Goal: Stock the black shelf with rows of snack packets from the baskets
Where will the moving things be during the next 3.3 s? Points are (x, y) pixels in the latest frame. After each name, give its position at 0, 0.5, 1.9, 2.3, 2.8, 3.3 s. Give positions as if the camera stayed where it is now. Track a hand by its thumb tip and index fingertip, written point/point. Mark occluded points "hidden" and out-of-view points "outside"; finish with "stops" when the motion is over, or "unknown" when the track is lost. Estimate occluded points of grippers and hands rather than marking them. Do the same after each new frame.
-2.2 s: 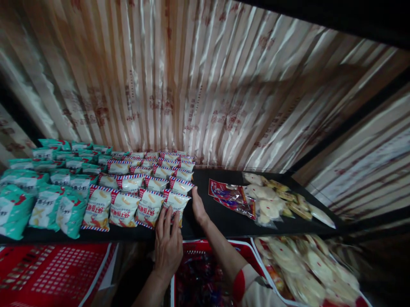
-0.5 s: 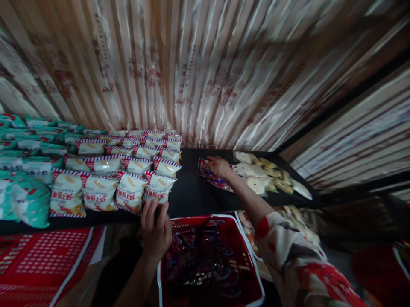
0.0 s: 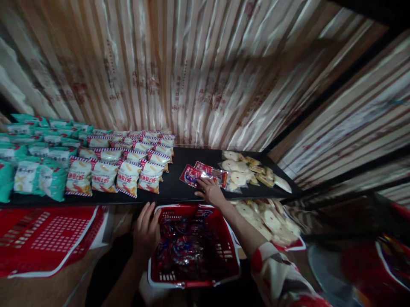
red and purple snack packet: (194, 178) (199, 178) (212, 168) (217, 186) (209, 190) (209, 175)
left hand: (154, 220)/(161, 210) (160, 224)/(169, 216) (190, 196)/(194, 187) (213, 208)/(202, 189) (199, 199)/(197, 194) (199, 185)/(198, 182)
right hand: (195, 193)/(195, 180) (198, 184)/(199, 176) (215, 169)/(211, 164) (209, 186)/(216, 167) (219, 189)/(226, 171) (210, 186)/(209, 184)

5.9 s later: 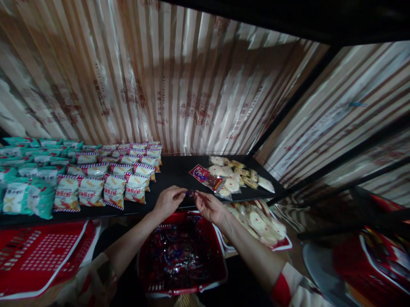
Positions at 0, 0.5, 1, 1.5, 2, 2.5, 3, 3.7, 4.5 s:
red and purple snack packet: (190, 195) (190, 202) (184, 179) (183, 166) (182, 160) (180, 160) (179, 159) (175, 159) (176, 162)
red and purple snack packet: (206, 177) (206, 177) (206, 177) (206, 177) (206, 177) (206, 177) (206, 177) (206, 177) (193, 196)
left hand: (182, 194)/(187, 190) (182, 196)/(189, 191) (182, 185)/(185, 178) (176, 175)/(181, 165) (176, 169)/(182, 162) (175, 170)/(181, 163) (175, 170)/(180, 164) (173, 172)/(176, 165) (177, 206)/(183, 197)

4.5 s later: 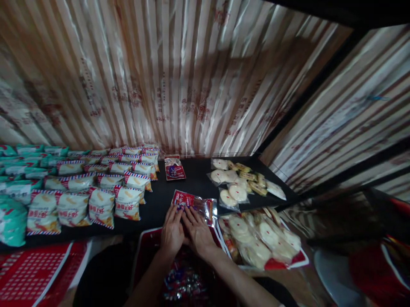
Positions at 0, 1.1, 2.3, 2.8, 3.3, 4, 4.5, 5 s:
red and purple snack packet: (195, 207) (185, 238) (183, 260) (183, 242) (188, 192) (178, 182) (185, 172) (187, 189)
left hand: (176, 222)/(183, 210) (180, 227)/(179, 229) (182, 243)/(182, 243) (180, 226)/(182, 226) (169, 199)/(166, 195) (175, 181)/(175, 183) (183, 185)/(184, 178) (180, 187)/(180, 190)
right hand: (185, 232)/(182, 212) (219, 231)/(210, 230) (195, 231)/(188, 231) (183, 235)/(180, 221) (189, 194)/(189, 198) (181, 176)/(182, 176) (186, 176)/(180, 176) (186, 180)/(186, 185)

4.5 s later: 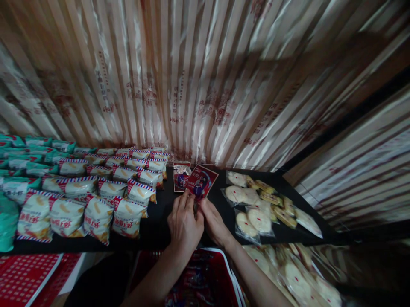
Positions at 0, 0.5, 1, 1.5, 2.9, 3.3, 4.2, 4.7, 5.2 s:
red and purple snack packet: (197, 188) (197, 209) (190, 184) (185, 179) (182, 172) stops
left hand: (195, 207)/(195, 197) (190, 208)/(189, 211) (184, 182)/(182, 181) (179, 180)/(179, 174) (179, 185)/(180, 179) stops
right hand: (200, 198)/(191, 195) (199, 202)/(197, 206) (191, 178)/(193, 177) (189, 172)/(192, 165) (188, 173)/(188, 168) (185, 174)/(186, 167) (182, 178)/(182, 173) (182, 178)/(183, 172) (183, 173)/(185, 169)

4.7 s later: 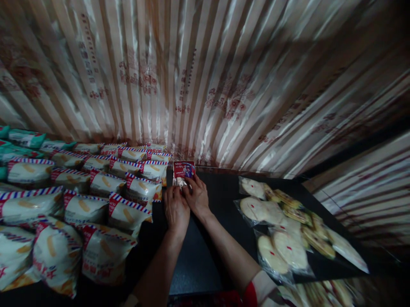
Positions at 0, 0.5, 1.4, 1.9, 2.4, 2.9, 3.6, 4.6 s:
red and purple snack packet: (183, 176) (183, 175) (182, 176) (183, 166) stops
red and purple snack packet: hidden hidden hidden hidden hidden hidden outside (182, 301)
left hand: (180, 195)/(182, 188) (179, 195)/(182, 185) (192, 201)/(199, 195) outside outside outside outside (170, 295)/(172, 288)
right hand: (186, 186)/(187, 178) (187, 180)/(190, 173) (213, 222)/(207, 209) outside unknown

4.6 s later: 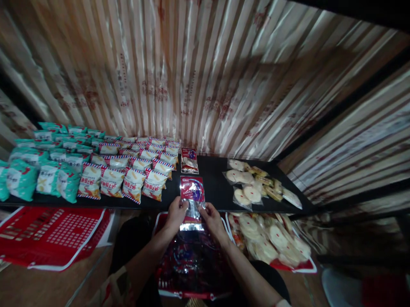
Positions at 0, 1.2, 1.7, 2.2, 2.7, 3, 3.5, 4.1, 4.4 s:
red and purple snack packet: (192, 202) (192, 166) (191, 165) stops
left hand: (186, 202)/(186, 202) (186, 175)/(188, 169) (185, 173)/(187, 167) (186, 172)/(187, 166) (189, 174)/(192, 168) stops
right hand: (200, 206)/(200, 210) (198, 168)/(198, 169) (197, 167)/(198, 166) (197, 166)/(199, 161) (196, 164)/(197, 160) (188, 160)/(187, 155) (187, 160)/(189, 155) (187, 160)/(189, 155) (190, 157)/(192, 152)

